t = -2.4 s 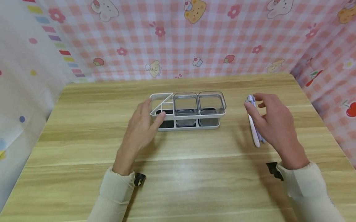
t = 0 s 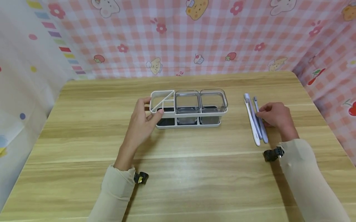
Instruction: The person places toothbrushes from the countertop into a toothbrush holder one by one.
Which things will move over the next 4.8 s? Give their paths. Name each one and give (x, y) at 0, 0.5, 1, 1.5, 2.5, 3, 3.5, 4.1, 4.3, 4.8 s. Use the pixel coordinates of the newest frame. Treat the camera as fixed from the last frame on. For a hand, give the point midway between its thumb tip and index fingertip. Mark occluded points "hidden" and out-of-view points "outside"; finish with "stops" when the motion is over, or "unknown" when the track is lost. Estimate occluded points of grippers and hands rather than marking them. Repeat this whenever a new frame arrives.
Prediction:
light blue toothbrush: (261, 120) (265, 116) (261, 107) (255, 100) (225, 89) (209, 84) (193, 77) (179, 73) (175, 73) (166, 73)
right hand: (253, 114) (256, 109) (255, 100) (249, 91) (220, 82) (206, 78) (191, 74) (178, 71) (174, 72) (165, 73)

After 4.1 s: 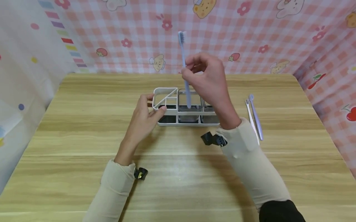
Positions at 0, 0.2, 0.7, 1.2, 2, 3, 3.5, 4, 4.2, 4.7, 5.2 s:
light blue toothbrush: (185, 71) (180, 71) (172, 71) (167, 78) (167, 91) (167, 97) stops
right hand: (184, 69) (180, 70) (171, 70) (166, 77) (166, 93) (166, 94) (168, 90) (173, 80) (180, 79) (202, 77) (232, 72)

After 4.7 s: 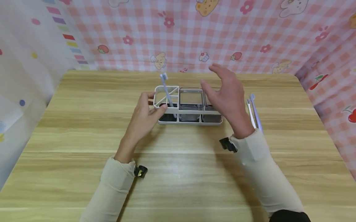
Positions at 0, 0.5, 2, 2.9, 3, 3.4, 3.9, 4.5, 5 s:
purple toothbrush: (257, 117) (257, 117) (257, 117) (258, 117) (259, 117) (259, 118) (260, 115) (263, 109) (264, 99)
right hand: (204, 75) (234, 71) (253, 97) (249, 108) (249, 107) (250, 109) (252, 106) (256, 98) (258, 90)

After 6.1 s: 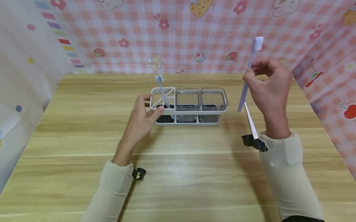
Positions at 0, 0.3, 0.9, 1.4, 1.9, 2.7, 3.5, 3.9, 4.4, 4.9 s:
purple toothbrush: (249, 76) (239, 71) (209, 65) (187, 64) (172, 69) (164, 84) (164, 95) (165, 97) stops
right hand: (246, 69) (236, 67) (207, 63) (185, 63) (170, 68) (164, 84) (162, 95) (163, 97) (164, 96) (164, 90)

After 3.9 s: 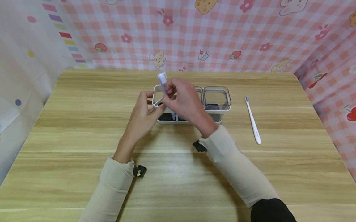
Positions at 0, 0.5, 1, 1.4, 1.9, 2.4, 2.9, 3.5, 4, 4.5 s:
right hand: (166, 95) (167, 94) (167, 88) (177, 80) (202, 74) (238, 66) (252, 74) (252, 87) (245, 95) (242, 103)

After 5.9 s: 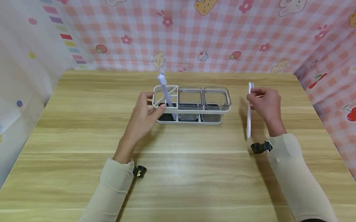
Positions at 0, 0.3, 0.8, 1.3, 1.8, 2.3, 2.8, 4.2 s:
white toothbrush: (249, 111) (249, 105) (249, 96) (250, 86) (244, 78) (236, 75) (233, 72) (193, 68)
right hand: (245, 94) (247, 88) (249, 78) (251, 67) (250, 59) (244, 57) (239, 56) (203, 51)

